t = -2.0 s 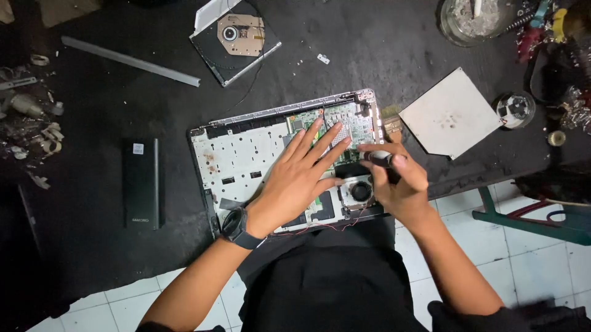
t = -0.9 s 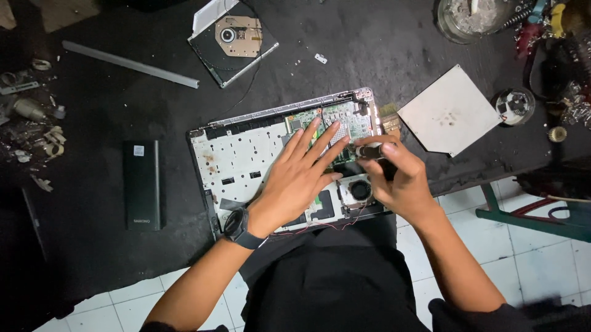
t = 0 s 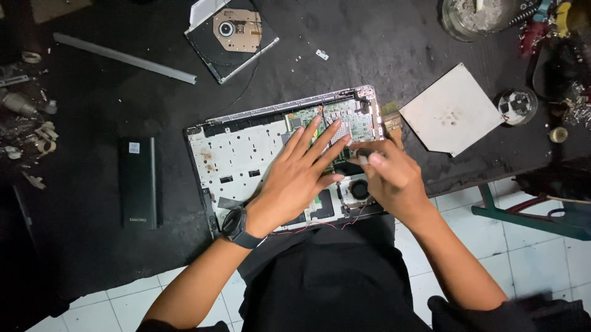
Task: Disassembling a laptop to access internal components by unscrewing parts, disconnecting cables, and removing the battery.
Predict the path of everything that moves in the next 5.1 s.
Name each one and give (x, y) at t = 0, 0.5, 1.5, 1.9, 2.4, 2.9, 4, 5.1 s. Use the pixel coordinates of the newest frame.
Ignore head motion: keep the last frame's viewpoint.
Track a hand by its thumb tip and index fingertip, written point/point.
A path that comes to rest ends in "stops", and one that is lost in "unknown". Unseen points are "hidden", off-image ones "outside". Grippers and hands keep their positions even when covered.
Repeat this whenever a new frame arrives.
black and white screwdriver: (366, 155) (372, 154) (307, 47) (384, 67) (419, 180) (458, 286) (449, 274) (385, 101)
left hand: (346, 178)/(350, 136) (344, 179)/(350, 137) (340, 181)/(341, 144) (341, 186)/(347, 136) (354, 244)/(346, 233) (350, 258)/(345, 251) (358, 259)/(346, 250) (366, 199)/(350, 151)
right hand: (357, 157)/(368, 152) (361, 158)/(382, 144) (297, 65)/(314, 21) (346, 87)/(422, 36) (396, 203)/(462, 148) (406, 274)/(420, 267) (518, 302)/(398, 279) (362, 108)/(418, 77)

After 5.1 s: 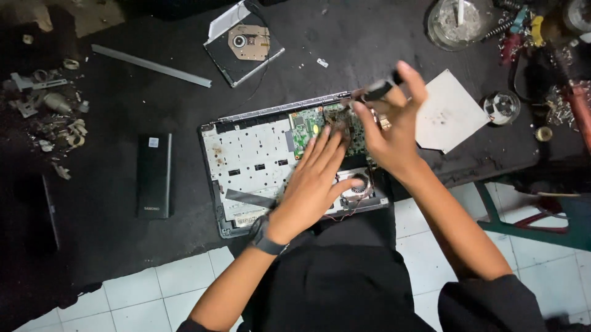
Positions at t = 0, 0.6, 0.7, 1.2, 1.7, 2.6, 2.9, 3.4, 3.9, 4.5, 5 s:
black and white screwdriver: (374, 92) (352, 98) (351, 101) (345, 107) (338, 111) (346, 105) (339, 111) stops
right hand: (356, 102)/(399, 68) (339, 108)/(365, 74) (337, 113)/(362, 80) (333, 120)/(351, 85) (329, 118)/(339, 95) (329, 119)/(356, 89) (322, 124)/(345, 92) (331, 118)/(351, 93) (336, 118)/(349, 91) (333, 119)/(342, 95) (344, 122)/(349, 100)

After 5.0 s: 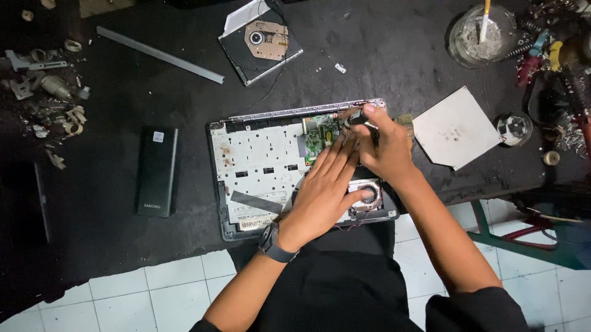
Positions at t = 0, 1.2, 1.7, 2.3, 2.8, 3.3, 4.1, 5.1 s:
black and white screwdriver: (358, 118) (363, 114) (358, 114) (469, 159) (431, 168) (423, 163) stops
left hand: (373, 193)/(360, 151) (373, 194)/(360, 153) (373, 194)/(361, 152) (363, 188)/(364, 138) (322, 266)/(314, 283) (240, 252)/(247, 248) (266, 250)/(260, 241) (254, 247)/(244, 258)
right hand: (359, 129)/(369, 109) (350, 125)/(372, 98) (352, 125)/(367, 100) (453, 175)/(493, 135) (428, 190)/(438, 156) (422, 180)/(430, 154) (313, 143)/(298, 124) (416, 209)/(403, 206)

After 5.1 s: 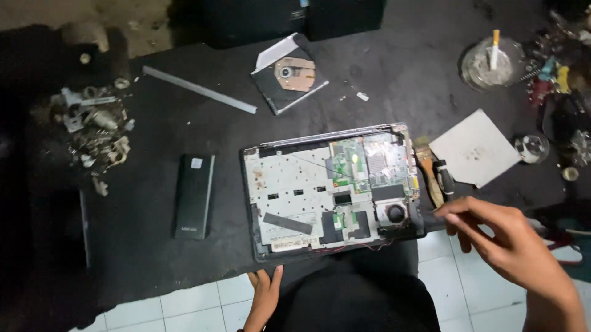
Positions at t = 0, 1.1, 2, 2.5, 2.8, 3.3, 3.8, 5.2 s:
thin black antenna wire: (323, 167) hidden (323, 175) (323, 175) (324, 173) (323, 174) (325, 175) (335, 161)
left hand: (277, 267)/(267, 279) (384, 237)/(388, 207) (387, 228)/(392, 218) (387, 228)/(391, 217) (387, 227)/(391, 218) (387, 228)/(390, 218) (386, 229)/(390, 218) (390, 232)/(393, 214)
right hand: (449, 223)/(434, 221) (418, 219)/(413, 213) (383, 191)/(377, 185) (384, 189)/(377, 185) (383, 191)/(379, 186) (382, 190)/(376, 184) (380, 189)/(376, 184) (390, 167)/(389, 166)

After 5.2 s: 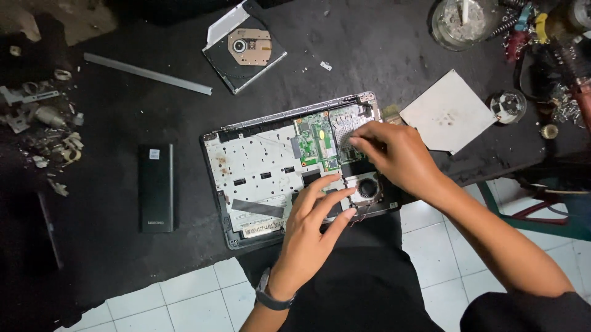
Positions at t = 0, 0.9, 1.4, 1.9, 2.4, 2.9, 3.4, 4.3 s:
thin black antenna wire: (295, 141) (276, 143) (276, 140) (276, 142) (276, 141) (276, 140) (279, 140) (284, 140)
left hand: (351, 212)/(354, 192) (343, 173)/(337, 150) (344, 165)/(336, 137) (345, 166)/(334, 134) (344, 164)/(336, 134) (344, 164)/(335, 135) (347, 156)/(345, 149) (351, 150)/(346, 150)
right hand: (352, 142)/(352, 142) (344, 127)/(342, 125) (351, 128)/(348, 125) (364, 131)/(359, 123) (360, 132)/(353, 124) (365, 134)/(361, 126) (371, 143)/(364, 137) (380, 150)/(365, 147)

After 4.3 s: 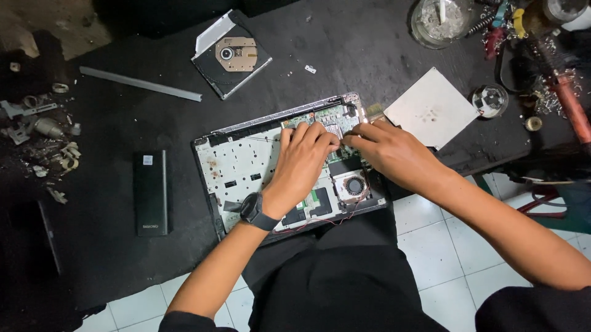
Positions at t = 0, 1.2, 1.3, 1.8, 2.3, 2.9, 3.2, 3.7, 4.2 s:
thin black antenna wire: (273, 141) hidden hidden (292, 144) (292, 144) (292, 144) (292, 144) hidden hidden
left hand: (336, 148)/(332, 148) (329, 151)/(326, 149) (314, 154)/(316, 151) (268, 183)/(258, 143) (273, 172)/(263, 136) (219, 158)/(231, 144) (232, 191)/(240, 182) (158, 200)/(142, 178) outside
right hand: (365, 147)/(350, 144) (374, 149)/(357, 141) (383, 149)/(366, 138) (364, 233)/(358, 227) (359, 226)/(354, 221) (359, 220)/(365, 231) (357, 219)/(367, 232) (358, 221)/(366, 229) (360, 218)/(359, 214)

